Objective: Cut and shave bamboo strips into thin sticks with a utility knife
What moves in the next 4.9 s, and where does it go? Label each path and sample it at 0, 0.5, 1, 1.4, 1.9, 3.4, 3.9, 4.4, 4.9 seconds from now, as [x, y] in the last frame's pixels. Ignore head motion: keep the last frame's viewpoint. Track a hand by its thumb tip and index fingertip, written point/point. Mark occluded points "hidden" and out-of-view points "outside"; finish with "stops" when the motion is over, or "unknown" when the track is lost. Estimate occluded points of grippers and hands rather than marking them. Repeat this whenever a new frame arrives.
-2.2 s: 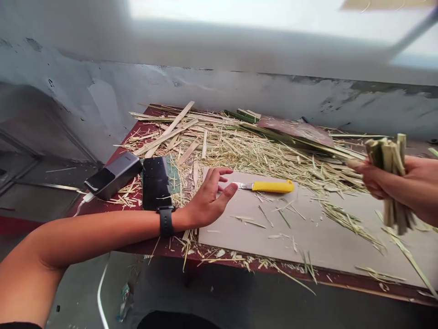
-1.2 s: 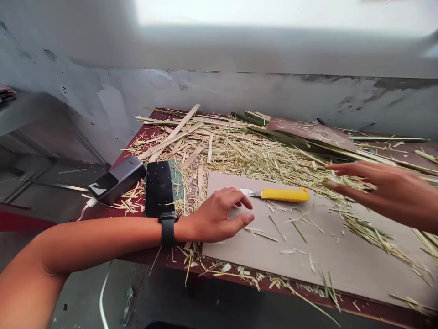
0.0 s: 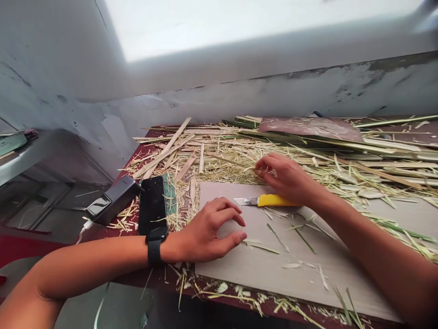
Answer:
short flat bamboo strip: [202, 158] [202, 158] [209, 161] [208, 161] [215, 166] [225, 194] [223, 199] [223, 203] [224, 206]
thin bamboo sliver: [233, 162] [240, 158] [242, 154] [242, 154] [253, 154] hidden hidden hidden hidden
left hand: [247, 237]/[245, 229] [214, 193]/[208, 180] [218, 200]/[215, 185] [220, 204]/[214, 190] [214, 192]/[219, 190] [227, 224]/[231, 222] [228, 226]/[229, 226] [235, 251]/[226, 230] [236, 262]/[214, 229]
right hand: [255, 171]/[256, 173] [263, 160]/[255, 158] [266, 157]/[259, 155] [268, 156]/[266, 155] [281, 143]/[287, 140] unknown

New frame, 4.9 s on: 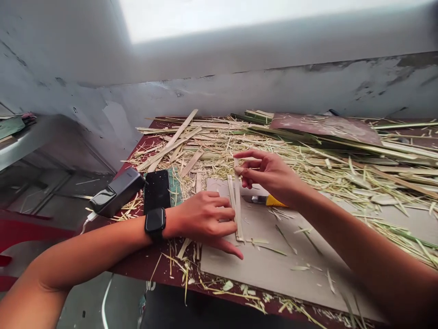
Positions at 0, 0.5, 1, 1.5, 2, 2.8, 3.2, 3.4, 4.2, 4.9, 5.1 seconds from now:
short flat bamboo strip: [233, 205] [242, 214] [253, 226] [254, 231] [232, 201] stops
narrow pale bamboo strip: [238, 206] [243, 214] [247, 222] [263, 221] [270, 215] [272, 214] [273, 215] [274, 216] [277, 216] [288, 216] [289, 217]
long pale bamboo strip: [170, 149] [170, 149] [170, 149] [170, 149] [170, 149] [184, 149] [206, 163] [205, 165] [185, 175] stops
wide pale bamboo strip: hidden hidden hidden hidden hidden hidden hidden hidden hidden [186, 147] [189, 134]
left hand: [243, 261]/[221, 227] [249, 263]/[239, 219] [249, 260]/[242, 217] [248, 251]/[242, 215] [201, 172]/[189, 164] [190, 165]/[181, 160] [207, 174]/[206, 164] [203, 166]/[200, 162] [196, 166]/[198, 161] [180, 145]/[189, 135] [182, 141]/[191, 133]
right hand: [232, 170]/[231, 159] [232, 177]/[230, 170] [232, 181]/[228, 182] [233, 181]/[228, 180] [234, 175]/[229, 175] [233, 179]/[228, 178] stops

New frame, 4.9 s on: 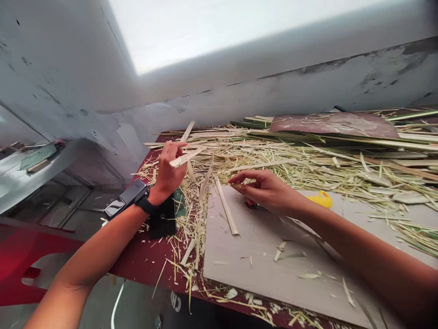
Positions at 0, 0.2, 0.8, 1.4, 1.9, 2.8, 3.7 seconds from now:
narrow pale bamboo strip: [291, 219] [292, 221] [278, 201] [250, 215] [247, 213] [249, 218] [257, 185]
wide pale bamboo strip: [186, 157] [185, 146] [246, 213] [245, 218] [244, 215] [245, 214] [240, 202]
left hand: [181, 156]/[188, 146] [180, 153]/[185, 145] [249, 267]/[249, 262] [245, 263]/[243, 248] [247, 259]/[245, 245] [248, 260]/[242, 245] [247, 259]/[248, 234]
right hand: [232, 186]/[229, 187] [232, 186]/[230, 186] [250, 163]/[251, 159] [242, 168]/[247, 166] [235, 175]/[244, 176] [241, 182]/[246, 185] [262, 149]/[272, 148]

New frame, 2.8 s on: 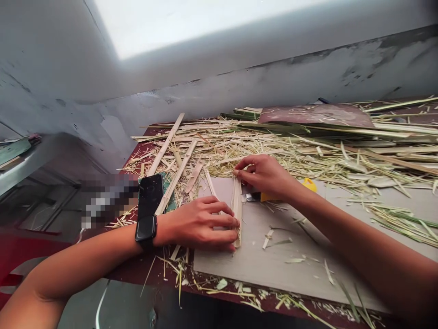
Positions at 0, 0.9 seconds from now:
narrow pale bamboo strip: [238, 208] [246, 175]
wide pale bamboo strip: [234, 205] [230, 193]
left hand: [237, 250]/[231, 236] [236, 250]/[237, 224]
right hand: [231, 173]/[235, 176] [251, 139]/[261, 138]

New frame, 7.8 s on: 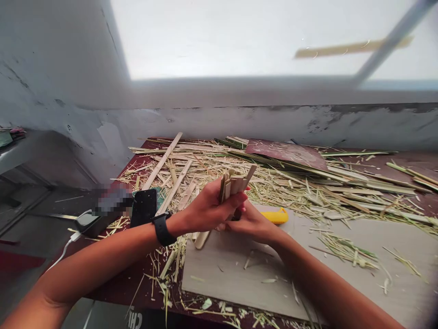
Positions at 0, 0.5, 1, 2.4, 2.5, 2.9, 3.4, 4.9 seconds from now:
bundle of bamboo strips: [232, 194] [240, 207] [227, 214] [224, 219] [225, 219] [224, 218] [237, 223] [234, 208]
green bamboo strip: hidden hidden hidden [241, 163] [240, 164] [291, 126] [294, 130] [239, 167]
left hand: [248, 196]/[246, 198] [265, 221]/[256, 213] [255, 208]/[239, 205] [252, 201]/[235, 202] [252, 201]/[234, 202] [253, 201]/[237, 204] [273, 238]/[255, 220] [263, 218]/[253, 232]
right hand: [215, 225]/[214, 208] [273, 195]/[241, 192] [231, 173]/[233, 178] [249, 136]/[247, 131] [243, 145]/[239, 139] [307, 95]/[326, 89] [306, 86]/[328, 80] [234, 141]/[233, 143]

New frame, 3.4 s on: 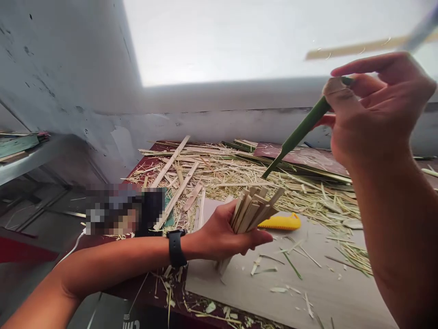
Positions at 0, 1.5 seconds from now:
bundle of bamboo strips: [243, 224] [240, 208]
green bamboo strip: [303, 130] [244, 166]
left hand: [282, 240]/[263, 222] [270, 219]/[261, 235]
right hand: [315, 85]/[339, 78] [239, 140]/[238, 142]

